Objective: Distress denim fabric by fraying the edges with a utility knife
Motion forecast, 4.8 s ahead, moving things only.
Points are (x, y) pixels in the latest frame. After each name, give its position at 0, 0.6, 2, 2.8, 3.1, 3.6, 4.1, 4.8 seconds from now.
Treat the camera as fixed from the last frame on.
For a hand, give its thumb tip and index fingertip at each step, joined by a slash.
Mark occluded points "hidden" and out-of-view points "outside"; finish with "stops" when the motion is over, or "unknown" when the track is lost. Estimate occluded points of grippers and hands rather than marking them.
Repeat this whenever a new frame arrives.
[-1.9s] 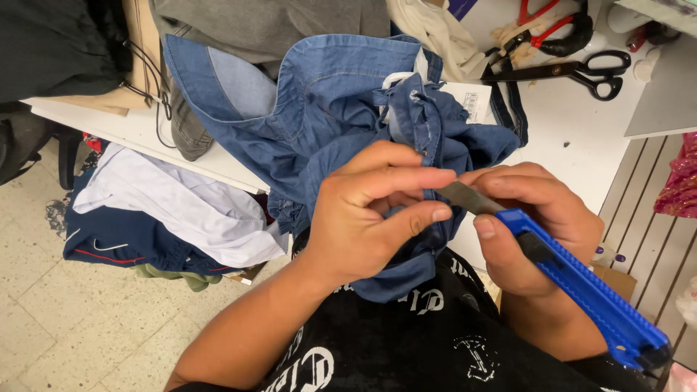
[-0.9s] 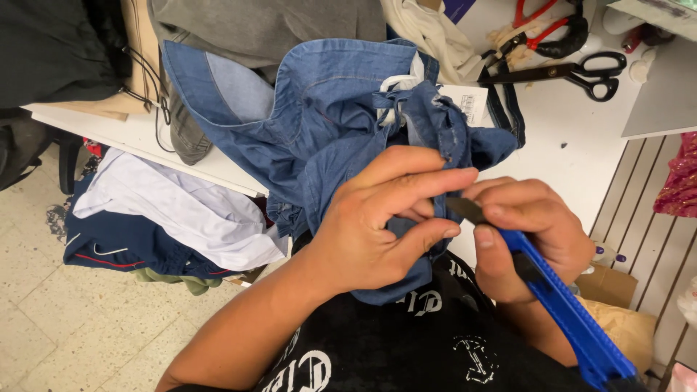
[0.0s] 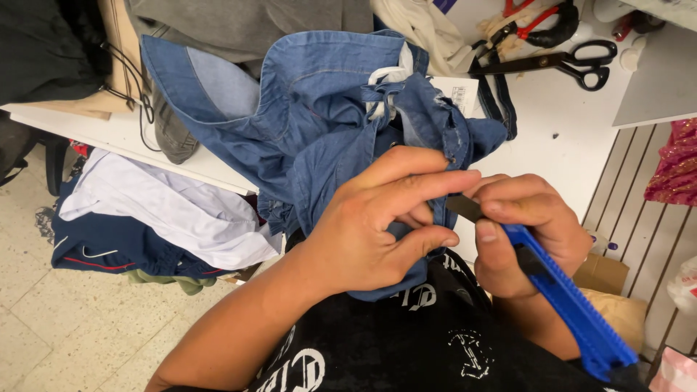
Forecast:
blue utility knife: (547, 283) (559, 279) (543, 299) (523, 251) (523, 235) (518, 240) (512, 240) (499, 243)
left hand: (452, 232)/(468, 180) (459, 244)/(473, 185) (438, 226)/(408, 218) (408, 196)/(396, 159) (425, 198)/(418, 195) (394, 183)/(393, 180) (420, 181)/(420, 217) (418, 186)/(419, 210)
right hand: (485, 223)/(491, 212) (503, 236)/(505, 223) (454, 245)/(450, 228) (429, 202)/(463, 190) (437, 199)/(470, 178) (437, 194)/(480, 183) (442, 185)/(480, 184) (438, 184)/(480, 194)

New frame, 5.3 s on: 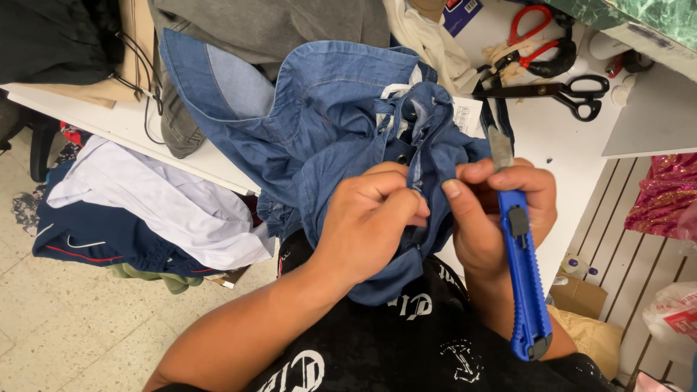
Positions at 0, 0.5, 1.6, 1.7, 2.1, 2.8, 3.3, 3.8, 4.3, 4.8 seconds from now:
blue utility knife: (521, 245) (541, 333) (552, 323) (552, 325) (595, 334) (575, 305) (569, 315) (548, 250) (584, 235) outside
blue denim garment: (346, 150) (355, 149) (364, 154) (366, 154) (382, 152) (383, 154) (380, 153) (372, 156) (373, 165) (499, 196)
left hand: (415, 201)/(431, 218) (406, 217)/(375, 245) (475, 229)/(431, 258) (468, 226)/(424, 253) (461, 236)/(451, 262) (462, 225)/(455, 255) (445, 233)/(441, 257) (436, 197)/(432, 218) (399, 282)/(391, 266) unknown
right hand: (453, 182)/(498, 190) (478, 299)/(454, 266) (509, 279)/(544, 277) (507, 269)/(532, 270) (555, 282)/(567, 285) (520, 261)/(547, 256) (519, 268)/(533, 264) (446, 189)/(478, 182) (517, 142)/(555, 156) outside

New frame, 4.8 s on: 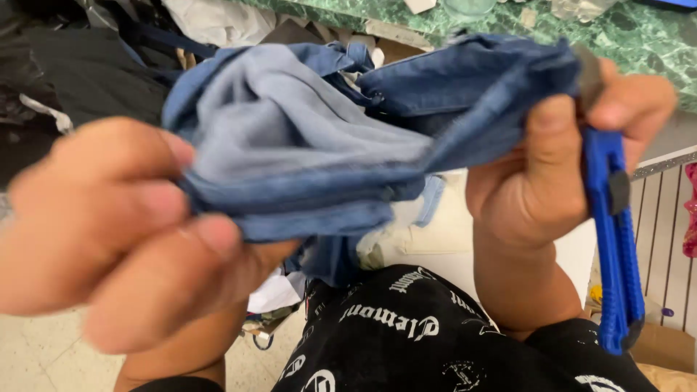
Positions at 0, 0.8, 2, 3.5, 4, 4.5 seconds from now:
blue utility knife: (610, 207) (433, 276) (487, 220) (463, 212) (365, 223) (327, 236)
blue denim garment: (348, 142) (335, 189) (290, 200) (288, 140) (254, 138) (246, 148)
left hand: (278, 207)/(198, 243) (320, 218)/(315, 210) (215, 145)/(218, 134) (281, 169)/(282, 160) (253, 175)/(262, 183) (279, 160)/(253, 181)
right hand: (558, 98)/(602, 115) (368, 251)/(387, 240) (424, 203)/(441, 188) (392, 171)/(416, 152) (318, 179)/(349, 151) (300, 191)/(316, 198)

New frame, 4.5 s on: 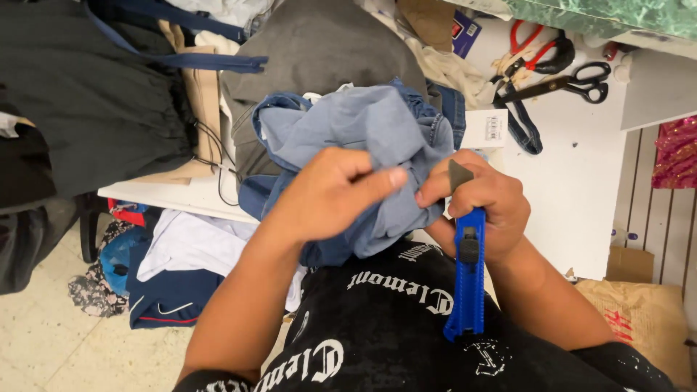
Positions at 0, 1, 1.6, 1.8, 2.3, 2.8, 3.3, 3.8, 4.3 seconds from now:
blue utility knife: (468, 256) (390, 246) (516, 250) (485, 248) (550, 218) (536, 221) (554, 263) (504, 251) (490, 267)
blue denim garment: (348, 166) (347, 159) (353, 170) (359, 167) (370, 167) (357, 170) stops
left hand: (400, 178)/(364, 202) (374, 225)/(321, 173) (314, 178)/(330, 152) (327, 168)/(343, 149) (322, 165)/(316, 170) (411, 193)/(409, 202) (414, 186)/(423, 194) (408, 191)/(420, 202) (397, 186)/(412, 208)
right hand: (411, 205)/(452, 217) (354, 221)/(364, 193) (419, 219)/(454, 192) (401, 216)/(448, 191) (444, 169)/(476, 159) (431, 175)/(466, 161) (481, 220)/(451, 195) (449, 209)/(454, 196) (439, 218)/(445, 211)

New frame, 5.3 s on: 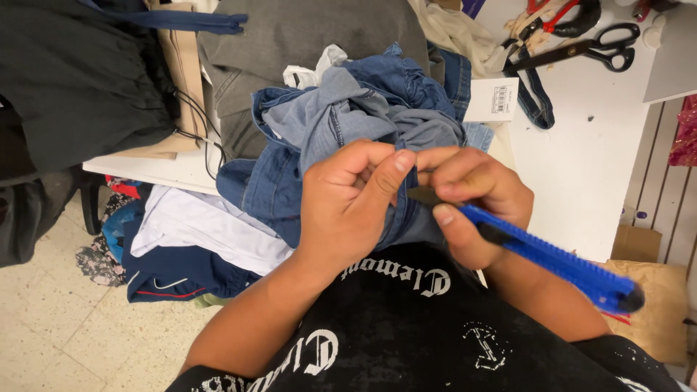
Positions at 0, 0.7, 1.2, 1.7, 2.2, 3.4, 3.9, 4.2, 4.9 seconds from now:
blue utility knife: (528, 248) (538, 238) (566, 254) (557, 257) (534, 224) (557, 252) (566, 245) (550, 240) (558, 251)
blue denim garment: (343, 150) (351, 149) (351, 149) (352, 147) (350, 145) (350, 145) (351, 147) (343, 144) (346, 132)
left hand: (407, 157)/(404, 172) (416, 202)/(423, 148) (431, 197)/(455, 138) (427, 202)/(466, 132) (404, 195)/(408, 181) (435, 207)/(446, 143) (430, 205)/(449, 136) (430, 206)/(450, 134) (432, 206)/(463, 131)
right hand: (443, 209)/(447, 196) (447, 196)/(456, 184) (471, 196)/(480, 194) (475, 201)/(485, 196) (433, 204)/(433, 195) (468, 193)/(471, 188) (487, 193)/(494, 182) (480, 186)/(488, 177) (471, 198)/(482, 194)

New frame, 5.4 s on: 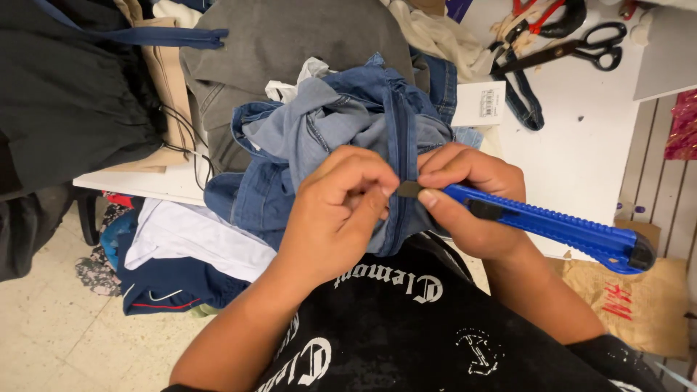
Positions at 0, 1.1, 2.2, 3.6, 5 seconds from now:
blue utility knife: (528, 220) (537, 252) (570, 267) (571, 252) (607, 279)
blue denim garment: (332, 155) (338, 158) (346, 151) (340, 151) (348, 151)
left hand: (384, 186)/(395, 190) (397, 223)/(413, 228) (435, 226)/(478, 151) (427, 229)/(449, 209) (421, 212)/(461, 149)
right hand: (422, 192)/(426, 186) (422, 222)/(426, 220) (481, 190)/(490, 187) (457, 217)/(461, 206) (504, 242)/(502, 230)

